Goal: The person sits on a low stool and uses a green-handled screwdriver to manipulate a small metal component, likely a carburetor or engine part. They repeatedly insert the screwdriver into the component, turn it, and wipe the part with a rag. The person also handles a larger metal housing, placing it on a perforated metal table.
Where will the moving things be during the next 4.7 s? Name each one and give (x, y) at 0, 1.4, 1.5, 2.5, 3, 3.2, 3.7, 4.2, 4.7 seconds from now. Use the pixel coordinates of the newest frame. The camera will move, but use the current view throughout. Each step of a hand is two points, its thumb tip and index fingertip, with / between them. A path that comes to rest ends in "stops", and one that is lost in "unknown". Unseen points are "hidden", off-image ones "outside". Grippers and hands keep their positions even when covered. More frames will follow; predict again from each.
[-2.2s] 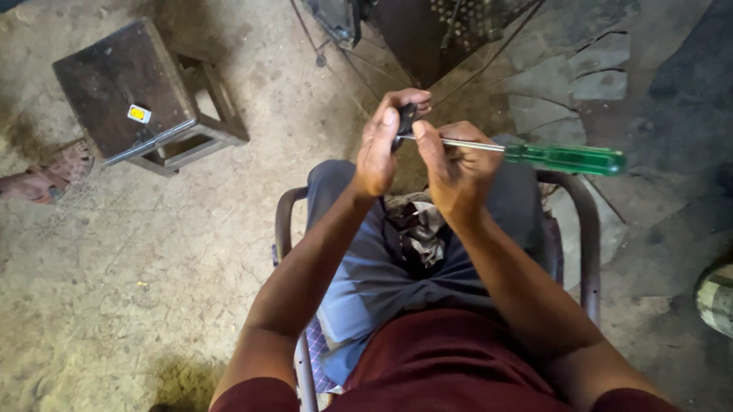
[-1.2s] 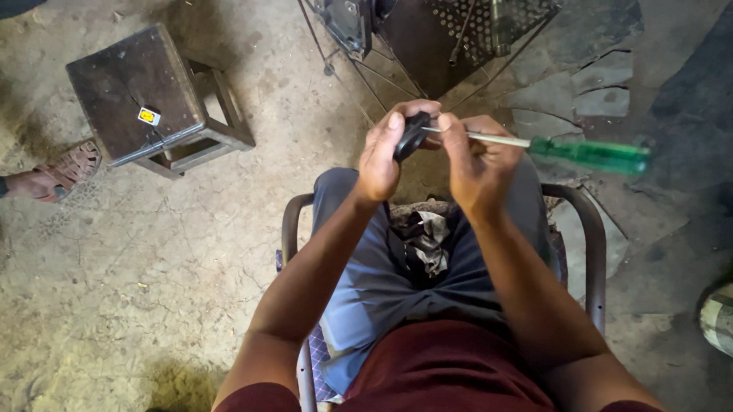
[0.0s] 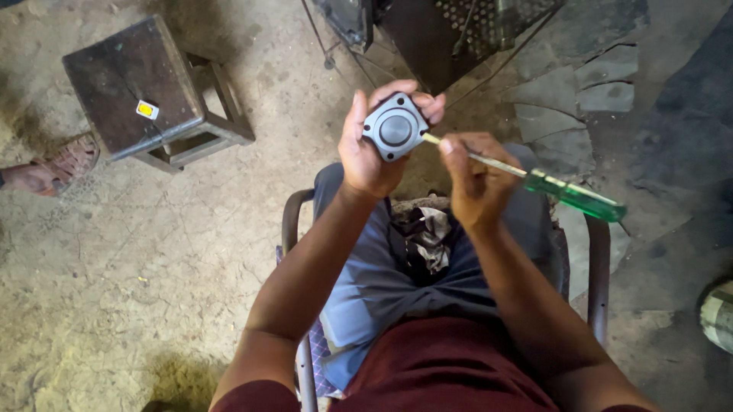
green-handled screwdriver: (527, 175) (489, 208) (484, 207) (490, 204) (497, 192) (491, 213) (476, 208) stops
square metal cover with four holes: (395, 127) (399, 128) (403, 132) (404, 136) (407, 136) (391, 123) (407, 135) (408, 135) (395, 124)
left hand: (354, 91)/(410, 85) (376, 108)/(413, 93) (384, 115)/(419, 99) (383, 115)/(419, 99) (384, 111)/(428, 104) (360, 96)/(406, 86) (385, 111)/(427, 103) (386, 112)/(428, 105) (369, 96)/(406, 77)
right hand: (447, 144)/(445, 146) (437, 155)/(440, 144) (436, 151)/(441, 140) (439, 151)/(443, 149) (438, 149)/(444, 147) (436, 161)/(440, 158) (412, 175)/(413, 170) (407, 176)/(411, 169) (418, 173)/(422, 166)

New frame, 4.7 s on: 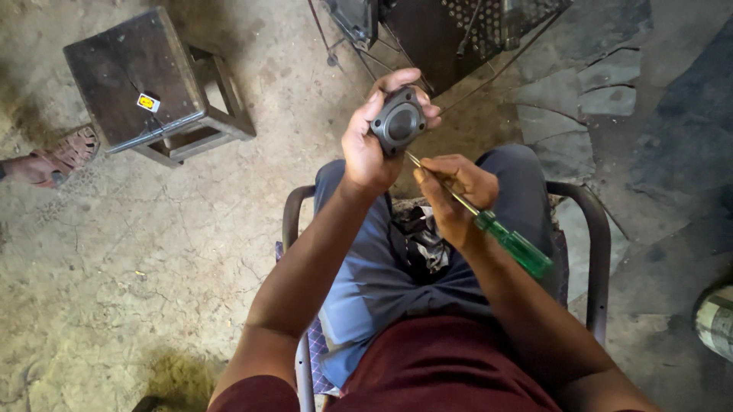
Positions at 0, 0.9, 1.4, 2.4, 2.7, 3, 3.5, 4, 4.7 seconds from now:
green-handled screwdriver: (479, 214) (481, 211) (494, 198) (491, 213) (491, 196) (495, 204) (486, 198) (494, 198) (504, 187)
square metal cover with four holes: (399, 122) (411, 129) (413, 136) (410, 137) (414, 137) (409, 136) (417, 138) (410, 138) (414, 132)
left hand: (373, 94)/(410, 75) (391, 97)/(423, 87) (388, 94)/(434, 105) (376, 89)/(434, 109) (385, 92)/(439, 118) (371, 88)/(436, 113) (390, 96)/(443, 119) (400, 115)/(434, 101) (434, 136)/(441, 107)
right hand: (420, 173)/(424, 165) (418, 172)/(422, 167) (420, 174)/(419, 171) (424, 172)/(427, 165) (416, 163)/(416, 156) (423, 163)/(425, 156) (416, 159)/(417, 151) (437, 156)/(435, 150) (445, 146)/(442, 144)

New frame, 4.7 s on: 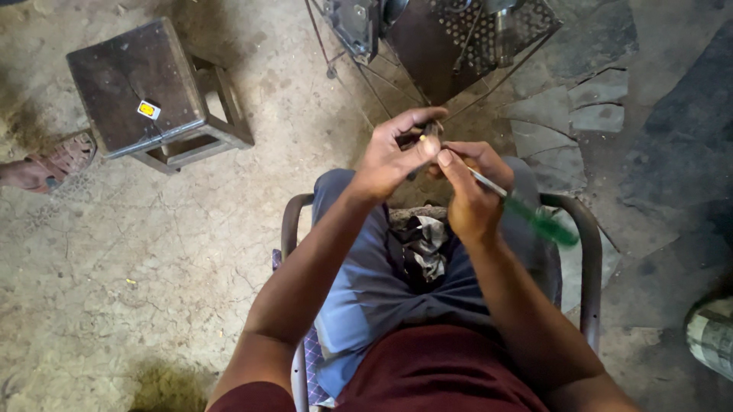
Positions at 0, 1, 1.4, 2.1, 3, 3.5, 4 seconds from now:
green-handled screwdriver: (504, 193) (496, 175) (513, 185) (533, 171) (516, 182) (522, 175) (503, 194)
square metal cover with four holes: (417, 137) (403, 127) (393, 127) (400, 140) (402, 144) stops
left hand: (437, 142)/(443, 114) (366, 100)/(417, 90) (361, 97)/(413, 92) (382, 104)/(427, 116) (379, 102)/(428, 117) (389, 101)/(432, 125) (393, 101)/(431, 123)
right hand: (448, 152)/(445, 150) (430, 142)/(430, 126) (454, 136)/(457, 129) (446, 152)/(446, 139) (441, 154)/(448, 145) stops

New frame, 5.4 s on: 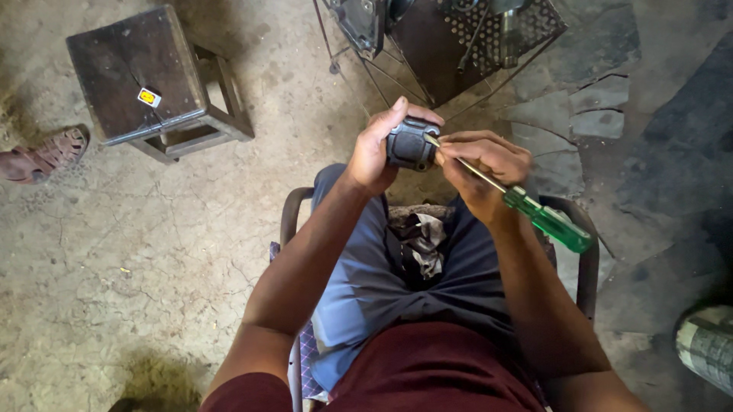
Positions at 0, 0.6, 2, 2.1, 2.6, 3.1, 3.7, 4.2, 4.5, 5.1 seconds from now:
green-handled screwdriver: (508, 192) (514, 193) (522, 172) (521, 174) (539, 161) (537, 162) (546, 162) (547, 163) (534, 175) (543, 172)
left hand: (398, 95)/(436, 118) (401, 98)/(437, 122) (392, 98)/(433, 118) (393, 95)/(433, 118) (400, 98)/(438, 121) (394, 94)/(438, 124) (402, 100)/(441, 131) (401, 102)/(442, 133) (402, 106)/(438, 135) (394, 101)/(434, 131)

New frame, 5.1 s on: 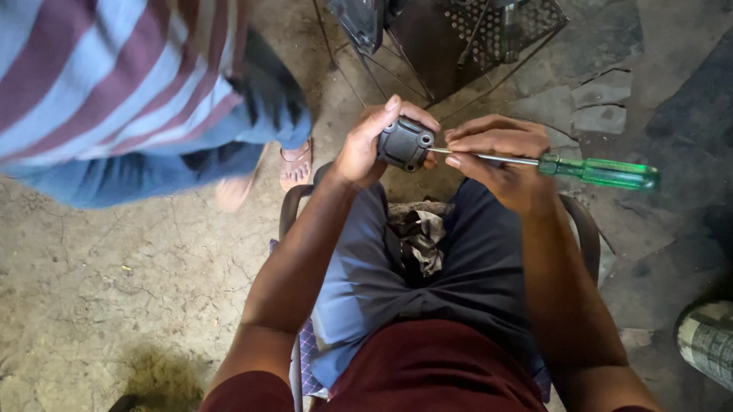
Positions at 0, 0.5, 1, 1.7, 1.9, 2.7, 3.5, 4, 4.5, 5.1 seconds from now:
green-handled screwdriver: (543, 164) (536, 164) (525, 182) (513, 176) (511, 170) (516, 168) (509, 182) (493, 191) (491, 195) (446, 208)
square metal cover with four holes: (405, 143) (407, 153) (408, 146) (413, 143) (413, 147) (412, 153) (417, 158) (419, 158) (419, 135) (416, 134)
left hand: (391, 95)/(432, 125) (404, 111)/(433, 143) (392, 97)/(430, 129) (391, 93)/(440, 120) (397, 95)/(437, 122) (405, 100)/(439, 132) (403, 102)/(440, 142) (408, 98)/(443, 135) (397, 98)/(443, 90) (388, 98)/(437, 85)
right hand: (450, 159)/(454, 145) (445, 173)/(444, 156) (440, 163)/(444, 150) (429, 157)/(435, 140) (425, 158)/(430, 139) (427, 161)/(431, 144) (426, 168)/(431, 152) (420, 168)/(428, 149) (432, 150)/(440, 137) (419, 150)/(425, 134)

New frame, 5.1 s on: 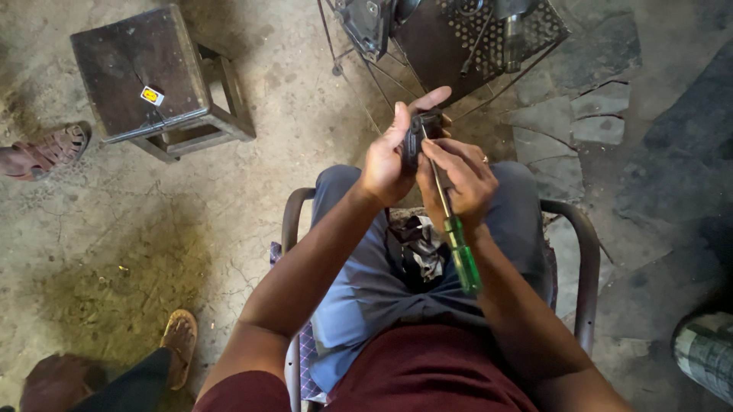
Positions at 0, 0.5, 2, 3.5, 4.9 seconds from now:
green-handled screwdriver: (448, 211) (454, 205) (472, 218) (466, 219) (503, 192)
square metal cover with four holes: (420, 138) (422, 137) (399, 122) stops
left hand: (394, 102)/(443, 91) (397, 103)/(445, 97) (356, 84)/(418, 86) (359, 86)/(417, 90) (360, 86)/(420, 92)
right hand: (423, 153)/(430, 138) (425, 150)/(432, 134) (421, 169)/(426, 156) (416, 169)/(421, 156) (442, 153)/(440, 143)

